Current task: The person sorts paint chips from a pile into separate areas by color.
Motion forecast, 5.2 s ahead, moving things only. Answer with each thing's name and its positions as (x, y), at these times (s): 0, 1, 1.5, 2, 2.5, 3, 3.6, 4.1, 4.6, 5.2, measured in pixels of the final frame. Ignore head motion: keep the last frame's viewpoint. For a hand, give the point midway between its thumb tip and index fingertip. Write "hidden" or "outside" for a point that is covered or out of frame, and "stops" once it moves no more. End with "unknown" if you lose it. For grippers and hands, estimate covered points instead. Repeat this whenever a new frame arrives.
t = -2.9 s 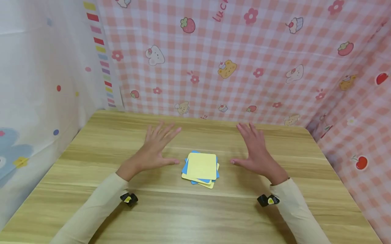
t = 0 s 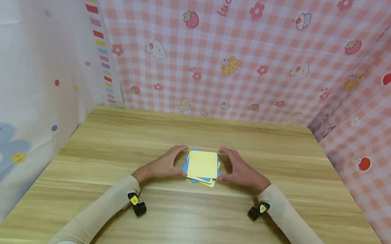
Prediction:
yellow square paint chip: (202, 165) (202, 164) (203, 160) (201, 152) (202, 141) (205, 135) (204, 129) (204, 129) (204, 133) (203, 136)
left hand: (188, 158) (190, 162) (191, 156) (190, 147) (190, 138) (192, 132) (192, 126) (193, 128) (193, 131) (193, 134)
right hand: (216, 162) (212, 163) (213, 161) (212, 152) (213, 141) (215, 135) (213, 129) (213, 129) unknown

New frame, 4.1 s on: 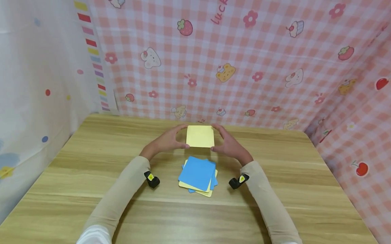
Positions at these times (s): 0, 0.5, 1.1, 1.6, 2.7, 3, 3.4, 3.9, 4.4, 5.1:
yellow square paint chip: (200, 136) (200, 139) (199, 143) stops
left hand: (189, 134) (189, 137) (189, 140) (189, 141) (190, 134) (188, 133) (185, 136) (186, 142) (184, 150) (184, 157)

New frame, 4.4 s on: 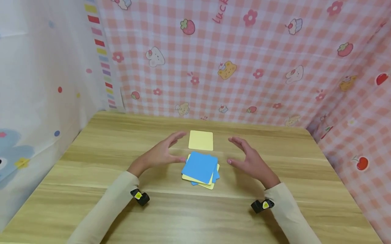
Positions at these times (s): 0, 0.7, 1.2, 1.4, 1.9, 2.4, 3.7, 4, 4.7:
left hand: (186, 144) (187, 152) (186, 155) (186, 157) (186, 160) (186, 161) unknown
right hand: (226, 148) (222, 155) (214, 162) (214, 164) (212, 166) (213, 166) (210, 167) (211, 166) (214, 161)

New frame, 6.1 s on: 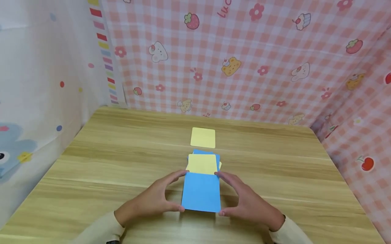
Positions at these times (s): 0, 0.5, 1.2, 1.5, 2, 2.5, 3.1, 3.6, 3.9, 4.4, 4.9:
blue square paint chip: (202, 192) (201, 200) (201, 206) stops
left hand: (187, 186) (186, 194) (187, 200) (187, 199) (187, 190) (189, 166) (190, 158) (190, 152) (187, 152) (189, 158) (190, 163)
right hand: (215, 188) (214, 196) (212, 201) (213, 201) (214, 196) (219, 176) (218, 160) (220, 150) (218, 154) (217, 161) (214, 164)

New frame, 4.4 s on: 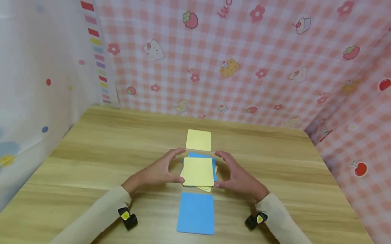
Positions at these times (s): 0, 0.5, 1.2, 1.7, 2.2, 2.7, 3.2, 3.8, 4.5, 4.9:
yellow square paint chip: (198, 171) (198, 171) (198, 171) (199, 164) (202, 156) (201, 145) (203, 139) (201, 134) (202, 129) (201, 131)
left hand: (185, 162) (186, 166) (187, 169) (188, 161) (188, 153) (188, 144) (190, 136) (189, 130) stops
right hand: (213, 165) (211, 168) (208, 169) (211, 163) (214, 155) (212, 144) (215, 139) (213, 133) (213, 128) (212, 129)

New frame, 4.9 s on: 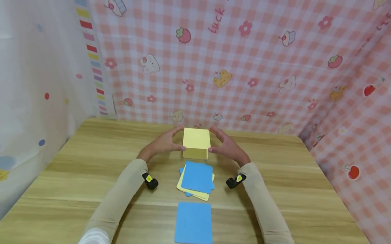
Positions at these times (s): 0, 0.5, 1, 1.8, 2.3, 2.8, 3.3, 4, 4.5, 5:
yellow square paint chip: (197, 138) (197, 142) (196, 144) stops
left hand: (185, 136) (187, 140) (187, 142) (186, 141) (182, 139) (179, 142) (181, 148) (178, 156) (182, 161) (186, 167)
right hand: (207, 136) (207, 141) (206, 143) (205, 143) (209, 140) (214, 144) (216, 150) (219, 158) (218, 163) (212, 171)

